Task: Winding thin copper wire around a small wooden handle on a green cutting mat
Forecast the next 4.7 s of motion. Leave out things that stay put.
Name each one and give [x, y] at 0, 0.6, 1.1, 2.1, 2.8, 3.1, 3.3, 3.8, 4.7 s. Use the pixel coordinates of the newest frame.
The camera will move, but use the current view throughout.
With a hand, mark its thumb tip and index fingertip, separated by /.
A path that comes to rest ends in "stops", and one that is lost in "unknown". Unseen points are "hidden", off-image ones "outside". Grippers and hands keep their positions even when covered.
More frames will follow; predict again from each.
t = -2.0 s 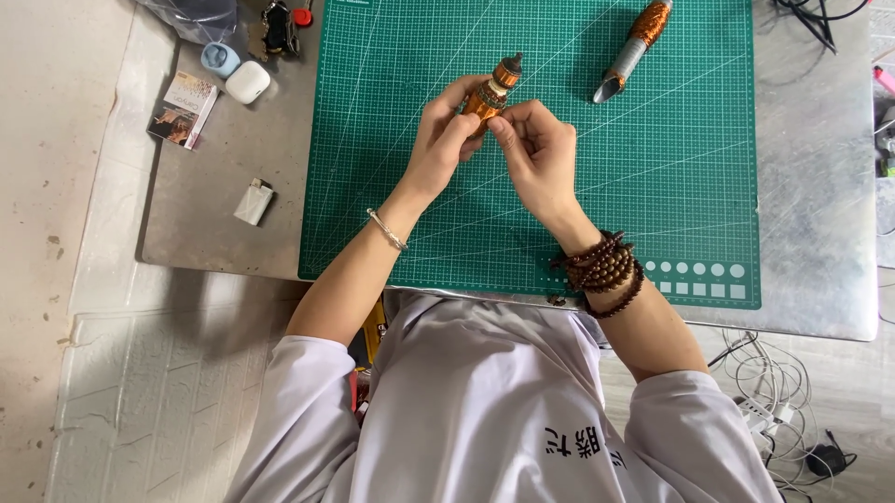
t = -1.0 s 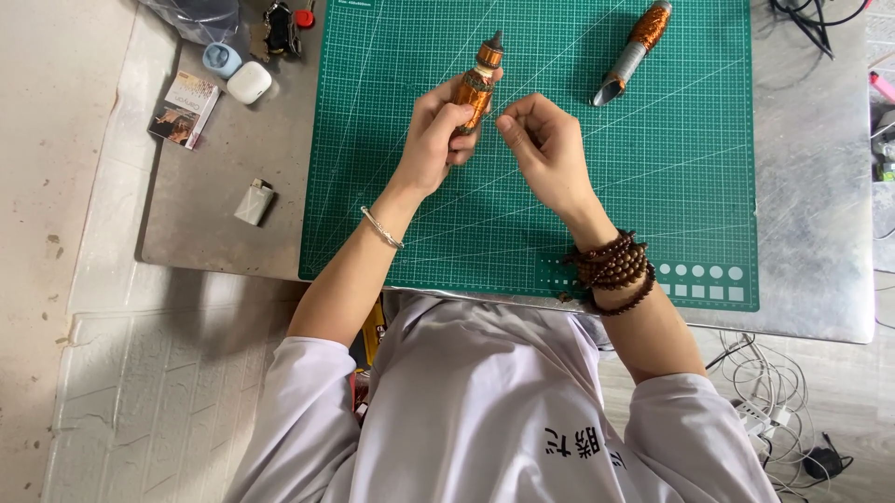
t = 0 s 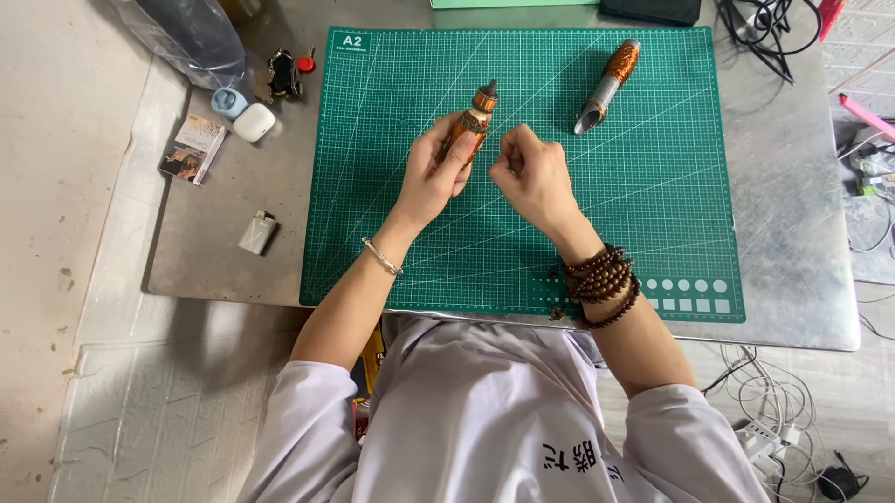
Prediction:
copper-wound motor armature: [470, 133] [462, 126] [448, 119] [474, 133] stops
left hand: [473, 133]/[486, 124] [465, 127]/[483, 121] [445, 120]/[466, 104] [467, 126]/[493, 118] [461, 135]/[487, 114] [462, 142]/[487, 115] [460, 140]/[485, 114] [456, 141]/[486, 128] [459, 131]/[495, 120]
right hand: [505, 161]/[502, 159] [520, 148]/[521, 146] [531, 140]/[534, 136] [484, 148]/[485, 155] [487, 143]/[488, 151] [485, 146]/[484, 155] stops

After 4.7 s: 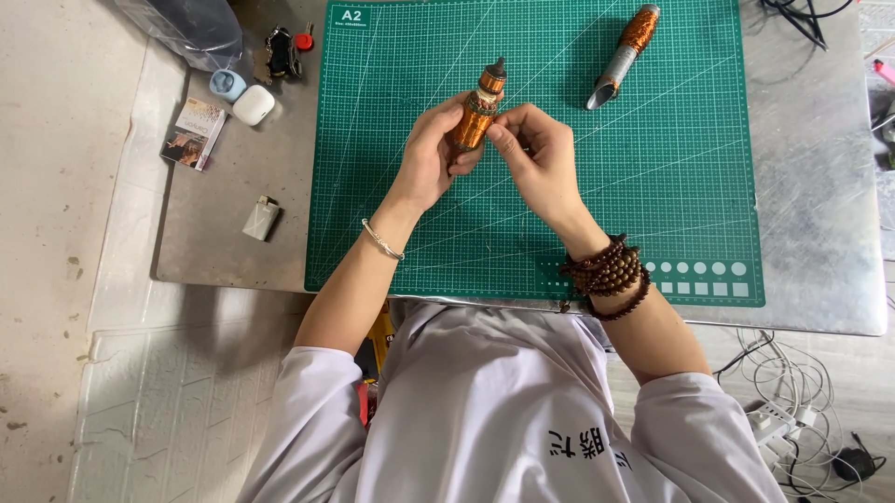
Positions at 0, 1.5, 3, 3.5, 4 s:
left hand: [463, 108]/[501, 96] [463, 107]/[504, 98] [464, 117]/[498, 98] [461, 107]/[496, 103] [469, 130]/[502, 106]

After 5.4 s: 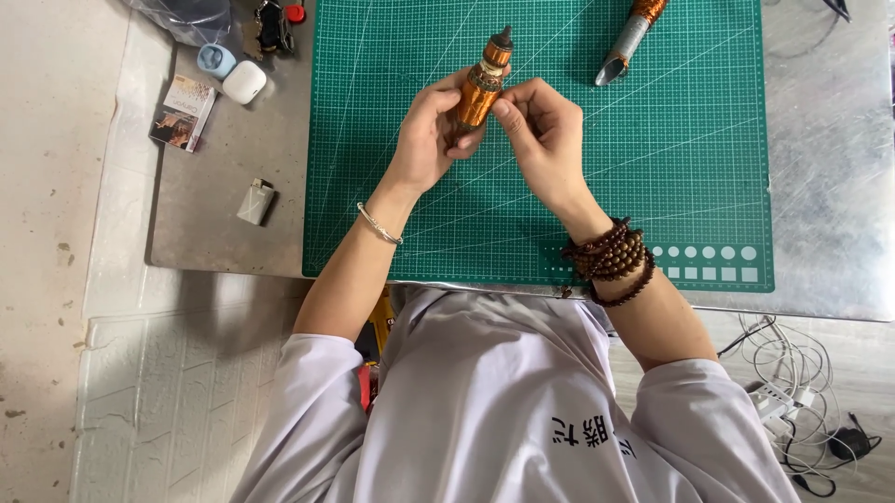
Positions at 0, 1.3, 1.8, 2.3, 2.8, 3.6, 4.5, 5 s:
copper-wound motor armature: [482, 89] [480, 84] [491, 95] [501, 97] [502, 102] [493, 94] [482, 91] [470, 82]
thin copper wire strand: hidden [499, 156] [498, 177] hidden hidden hidden [516, 193] [516, 193]
left hand: [460, 90]/[506, 72] [491, 103]/[495, 67] [510, 114]/[500, 76] [505, 120]/[500, 72] [506, 125]/[506, 75] [506, 120]/[496, 71] [495, 106]/[484, 71] [490, 100]/[477, 67]
right hand: [497, 102]/[499, 115] [498, 97]/[499, 111] [492, 111]/[494, 56] [499, 114]/[494, 70] [498, 113]/[496, 84] [485, 116]/[496, 59] [591, 363]/[622, 350] [581, 407]/[611, 444]

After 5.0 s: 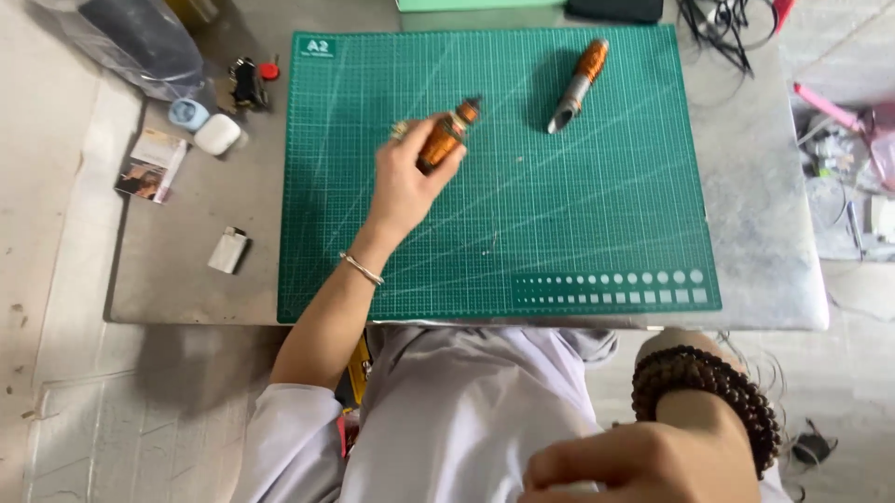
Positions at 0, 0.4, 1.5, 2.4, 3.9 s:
copper-wound motor armature: [445, 137] [435, 129] [412, 116] [408, 115] [444, 228]
thin copper wire strand: [492, 240] [492, 240] [539, 212] [584, 209] [479, 244]
left hand: [463, 152]/[451, 124] [456, 142]/[451, 127] [419, 120]/[437, 103] [415, 121]/[432, 105] [456, 237]/[461, 206]
right hand: [567, 432]/[596, 466] [539, 199]/[536, 185] [575, 238]/[568, 242] [623, 218]/[602, 223] [471, 245]/[475, 245]

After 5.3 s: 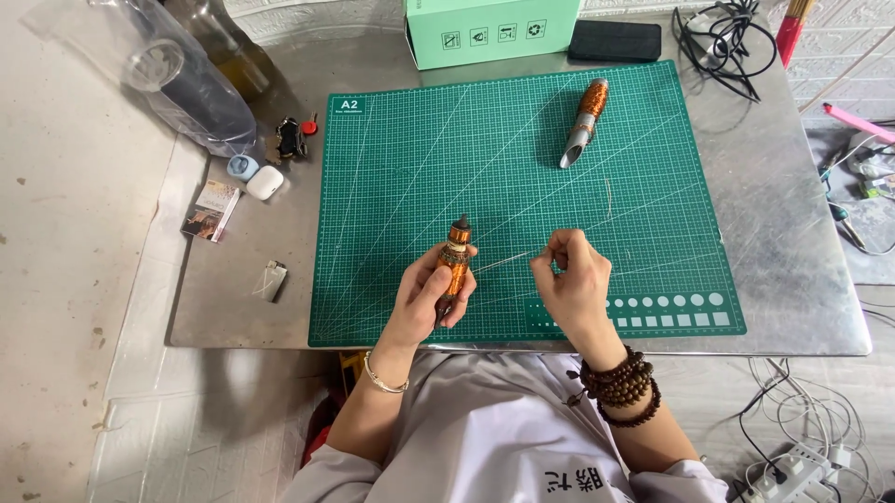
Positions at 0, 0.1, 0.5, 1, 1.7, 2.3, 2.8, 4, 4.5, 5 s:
copper-wound motor armature: [453, 268] [448, 267] [421, 270] [445, 273] [448, 272] [448, 276] [454, 288] [407, 289] [352, 283] [323, 280]
thin copper wire strand: [523, 256] [523, 255] [517, 263] [503, 273] [482, 289] [502, 293] [506, 289] [541, 267] [541, 260] [544, 257]
left hand: [446, 269]/[475, 253] [440, 270]/[470, 254] [414, 272]/[446, 256] [447, 280]/[462, 259] [451, 281]/[464, 259] [450, 290]/[465, 266] [454, 301]/[470, 276] [404, 302]/[428, 272] [345, 294]/[372, 264] [309, 291]/[339, 260]
right hand: [552, 250]/[551, 252] [559, 249]/[559, 250] [563, 254]/[564, 254] [477, 306]/[469, 283] [482, 294]/[481, 295] [514, 291]/[515, 295] [542, 276]/[541, 281] [604, 251]/[603, 255] [622, 250]/[621, 252] [630, 248]/[630, 249]

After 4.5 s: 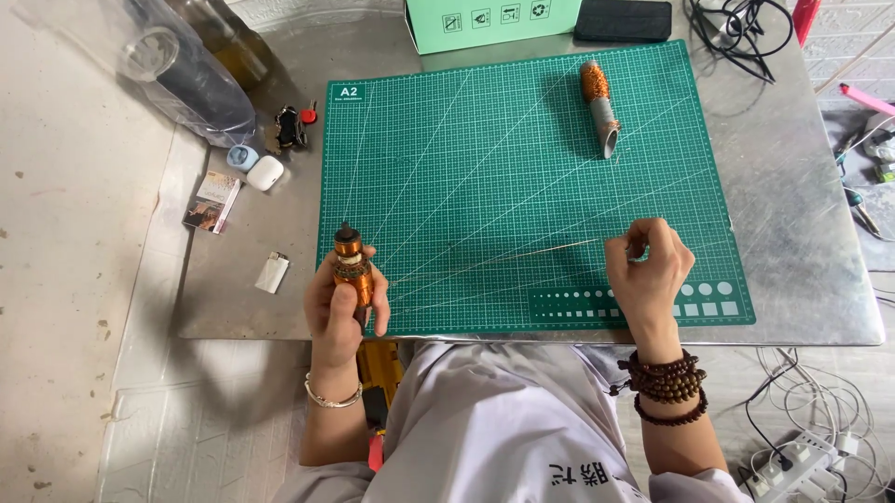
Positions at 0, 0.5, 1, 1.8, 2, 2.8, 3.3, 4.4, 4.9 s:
copper-wound motor armature: [352, 275] [322, 273] [267, 272] [446, 276] [447, 275] [456, 277] [467, 253] [469, 164] [451, 155]
thin copper wire strand: [545, 250] [549, 247] [554, 241] hidden hidden hidden hidden [507, 186] [499, 175]
left hand: [345, 287]/[372, 256] [309, 284]/[338, 252] [253, 284]/[284, 249] [453, 292]/[454, 258] [457, 291]/[460, 260] [466, 293]/[469, 265] [473, 264]/[486, 245] [476, 174]/[486, 160] [457, 164]/[465, 149]
right hand: [629, 239]/[628, 241] [637, 237]/[637, 238] [647, 233]/[646, 236] [486, 305]/[475, 266] [483, 293]/[475, 267] [477, 295]/[473, 291] [502, 271]/[504, 273] [524, 190]/[527, 194] [540, 184]/[541, 187]

